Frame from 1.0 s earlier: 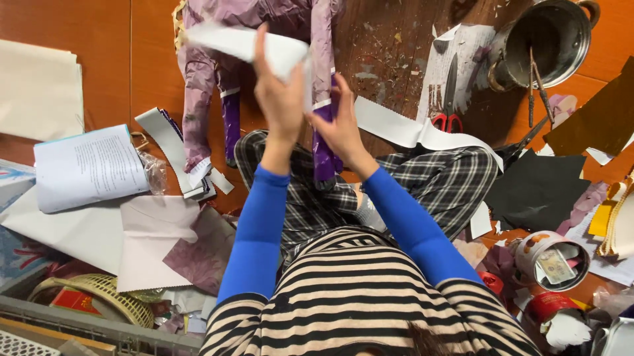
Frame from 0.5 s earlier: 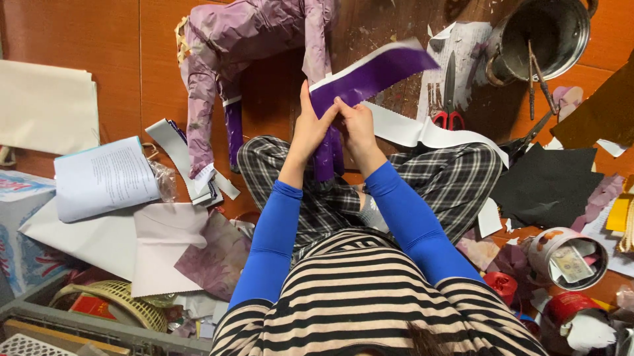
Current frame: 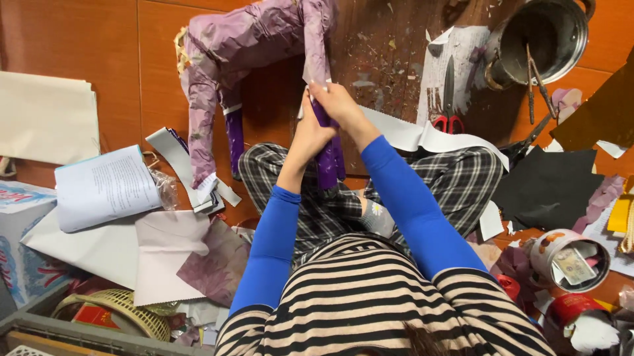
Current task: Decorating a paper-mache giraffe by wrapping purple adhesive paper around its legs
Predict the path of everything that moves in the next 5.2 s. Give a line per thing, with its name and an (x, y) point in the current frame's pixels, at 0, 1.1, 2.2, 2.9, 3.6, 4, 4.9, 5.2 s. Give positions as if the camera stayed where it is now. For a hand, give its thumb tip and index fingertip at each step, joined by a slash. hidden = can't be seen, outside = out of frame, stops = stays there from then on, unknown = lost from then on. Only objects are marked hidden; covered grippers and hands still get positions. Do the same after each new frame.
paper-mache giraffe: (260, 36) (255, 29) (257, 31) (254, 42) (268, 36) (261, 33) (252, 30) (246, 32)
purple paper strip with white backing: (321, 111) (335, 64) (316, 83) (308, 90) (326, 86) (325, 79) (321, 76) (318, 78)
thin wooden glue stick: (530, 87) (530, 87) (530, 87) (542, 73) (499, 96) (424, 113) (311, 100) (391, 90)
left hand: (344, 128)/(310, 89) (333, 77)/(307, 60) (311, 77)/(295, 76) (301, 73)/(308, 77) (318, 69)/(324, 79) (290, 61)/(319, 51) (276, 65)/(308, 49) (295, 55)/(309, 47)
right hand: (309, 83)/(311, 90) (336, 73)/(333, 83) (308, 70)/(313, 55) (523, 86)/(519, 92) (483, 114)/(483, 105) (425, 102)/(422, 90) (335, 137)/(326, 110) (354, 159)/(340, 129)

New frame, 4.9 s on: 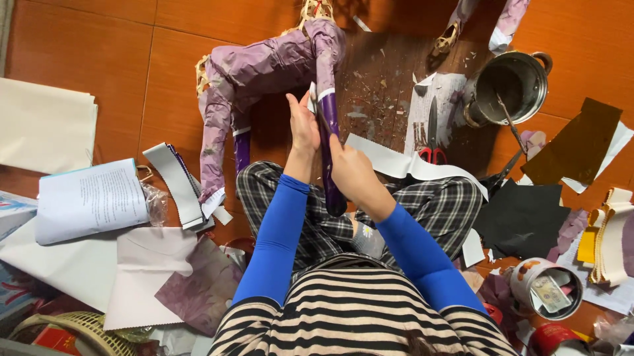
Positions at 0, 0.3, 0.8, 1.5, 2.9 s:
paper-mache giraffe: (269, 63) (265, 65) (265, 60) (274, 43) (327, 46)
purple paper strip with white backing: (327, 107) (324, 108) (327, 100) (331, 87) hidden
thin wooden glue stick: (325, 123) (393, 119) (489, 114) (501, 135) hidden
left hand: (288, 94)/(316, 84) (306, 87)/(318, 82) (329, 118)/(323, 72) (198, 149)/(209, 153) (290, 153)/(303, 153)
right hand: (340, 158)/(333, 134) (356, 179)/(344, 152) (483, 132)/(496, 117) (329, 168)/(342, 138) (494, 218)/(492, 216)

